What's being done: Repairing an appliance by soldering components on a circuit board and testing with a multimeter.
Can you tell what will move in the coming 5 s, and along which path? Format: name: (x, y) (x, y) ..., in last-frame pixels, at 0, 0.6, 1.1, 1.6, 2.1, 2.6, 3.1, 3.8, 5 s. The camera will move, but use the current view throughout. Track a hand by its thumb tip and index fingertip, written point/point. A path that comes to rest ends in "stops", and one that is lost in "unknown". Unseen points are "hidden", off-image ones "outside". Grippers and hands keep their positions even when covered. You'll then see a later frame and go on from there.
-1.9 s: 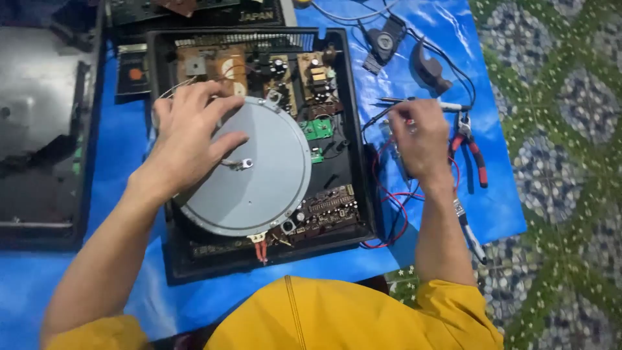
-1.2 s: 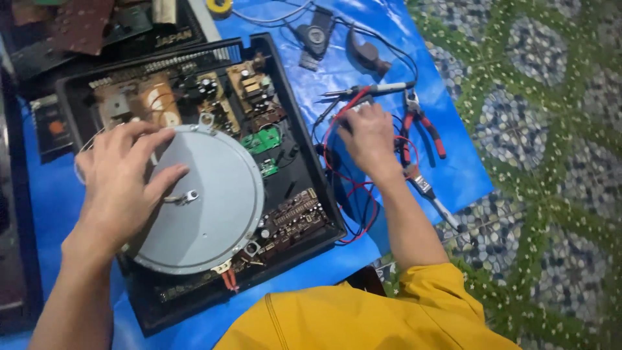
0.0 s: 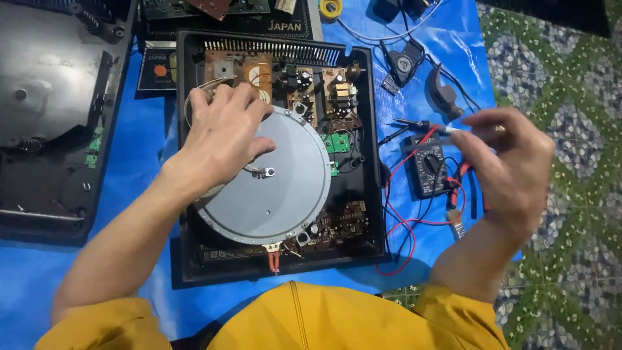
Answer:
clear-handled tester screwdriver: (457, 138) (354, 94) (349, 100) (352, 97) stops
right hand: (452, 138)/(468, 118) (354, 86)/(357, 82) (341, 98)/(345, 95) (354, 87)/(352, 87) (351, 93)/(350, 89) (341, 105)/(340, 99) (343, 105)/(342, 99) (350, 98)/(349, 92) (350, 102)/(348, 95)

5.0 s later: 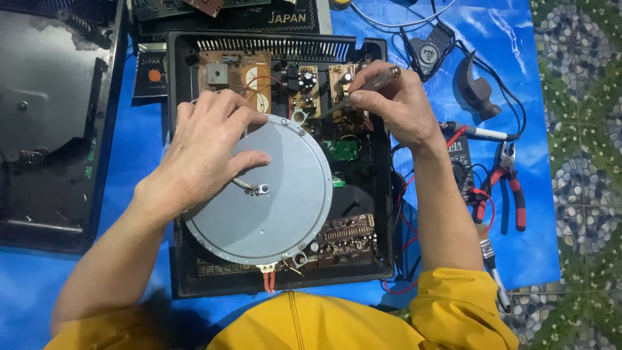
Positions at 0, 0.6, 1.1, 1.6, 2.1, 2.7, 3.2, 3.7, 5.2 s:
clear-handled tester screwdriver: (360, 94) (360, 94) (361, 93) (360, 93) (360, 93) (361, 93) (364, 92) (366, 92) (379, 91)
right hand: (354, 100)/(352, 92) (355, 97)/(355, 89) (356, 96)/(355, 89) (355, 96)/(354, 90) (355, 95)/(353, 89) (356, 95)/(354, 90) (359, 91)/(358, 86) (357, 94)/(358, 84) (371, 89)/(370, 85)

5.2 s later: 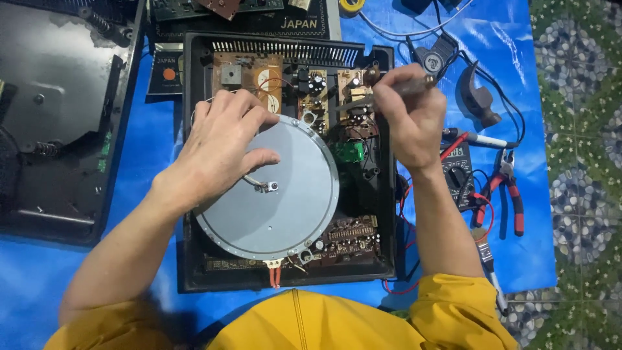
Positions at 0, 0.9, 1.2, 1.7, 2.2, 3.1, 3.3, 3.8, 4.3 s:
clear-handled tester screwdriver: (387, 94) (363, 100) (367, 98) stops
right hand: (380, 92)/(379, 88) (356, 101)/(355, 98) (362, 98)/(359, 93) (359, 98)/(356, 98) (358, 99)/(356, 98) (364, 95)/(362, 93) stops

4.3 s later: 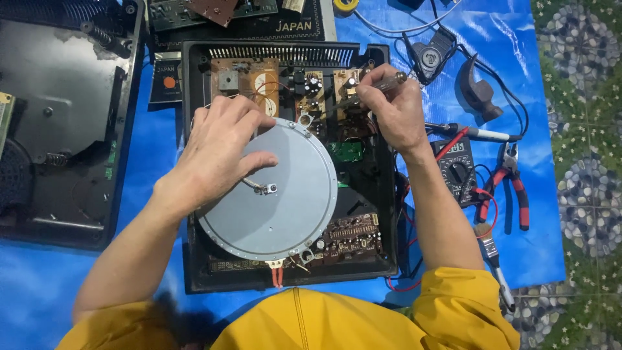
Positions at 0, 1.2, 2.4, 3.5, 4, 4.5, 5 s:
clear-handled tester screwdriver: (366, 95) (368, 93) (370, 88) (350, 89) (352, 90) (347, 89) (347, 89)
right hand: (362, 91)/(360, 93) (365, 88)/(361, 91) (365, 85)/(364, 86) (352, 84)/(350, 84) (353, 84)/(350, 85) (345, 85)/(345, 85) (347, 85)/(345, 86)

